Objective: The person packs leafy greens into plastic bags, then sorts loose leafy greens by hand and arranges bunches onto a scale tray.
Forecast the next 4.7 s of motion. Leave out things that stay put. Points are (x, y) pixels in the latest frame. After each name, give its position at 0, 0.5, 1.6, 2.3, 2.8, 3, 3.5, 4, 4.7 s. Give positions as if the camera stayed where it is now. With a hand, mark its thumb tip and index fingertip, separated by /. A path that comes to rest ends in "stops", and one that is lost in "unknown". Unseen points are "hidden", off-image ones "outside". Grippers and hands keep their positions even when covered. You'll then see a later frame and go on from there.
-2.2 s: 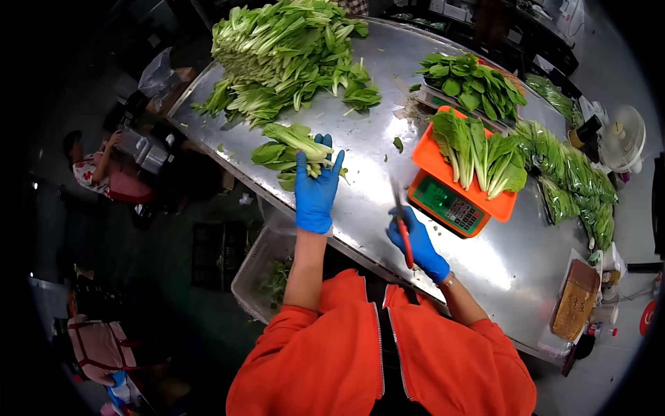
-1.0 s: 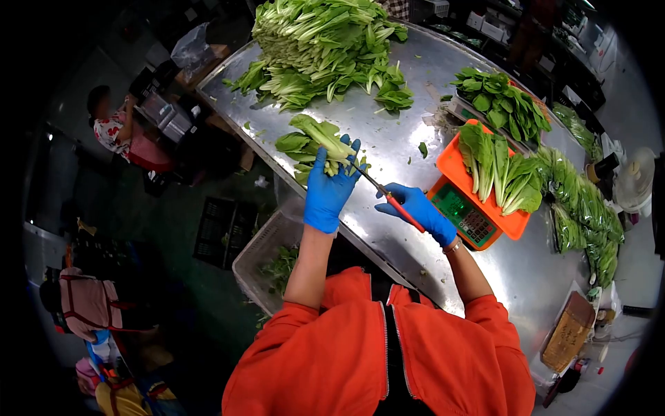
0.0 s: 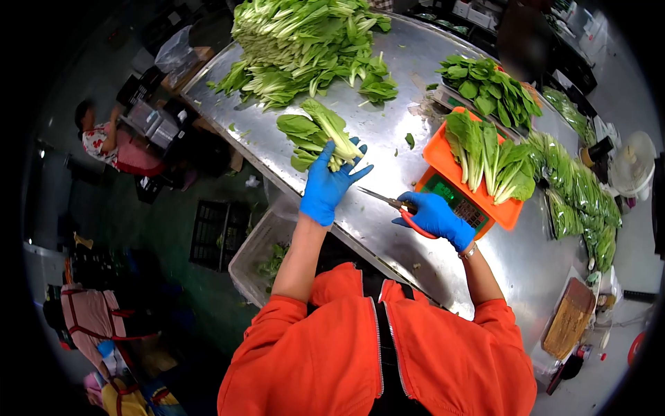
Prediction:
red and yellow scissors: (401, 208) (453, 266) stops
bunch of leafy greens: (319, 135) (386, 110) (487, 147) (475, 143) (470, 140) (470, 140) (467, 146) stops
left hand: (330, 143)/(347, 137) (413, 157)/(413, 149) (486, 168)/(480, 176) (479, 156)/(469, 152) (473, 155)/(463, 145) (475, 153)/(469, 151) (382, 172)/(373, 154) (250, 158)/(236, 146) (479, 49)/(459, 44)
right hand: (400, 222)/(404, 206) (455, 267)/(459, 258) (500, 166)/(502, 166) (481, 152)/(487, 158) (482, 162)/(492, 158) (475, 165)/(486, 163) (476, 204)/(480, 205) (524, 157)/(525, 159) (525, 77)/(533, 88)

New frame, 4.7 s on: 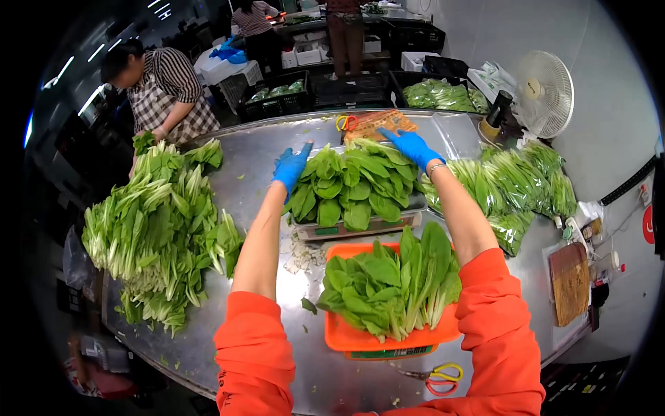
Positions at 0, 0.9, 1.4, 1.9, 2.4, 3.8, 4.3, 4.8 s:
large bundle of broad-leaf greens: (353, 183) (247, 282) (273, 391) (265, 377) (246, 387) outside stops
small bok choy sprig: hidden (316, 199) (316, 199) (316, 199) (300, 204) hidden hidden hidden
left hand: (310, 144)/(287, 148) (244, 290)/(231, 202) (285, 390)/(309, 359) (290, 378)/(306, 365) (292, 384)/(297, 359) outside outside outside
right hand: (383, 133)/(399, 129) (240, 282)/(269, 240) (273, 395)/(265, 388) (297, 224)/(317, 213) (298, 190)/(304, 190) outside outside/(311, 408) outside/(299, 405)

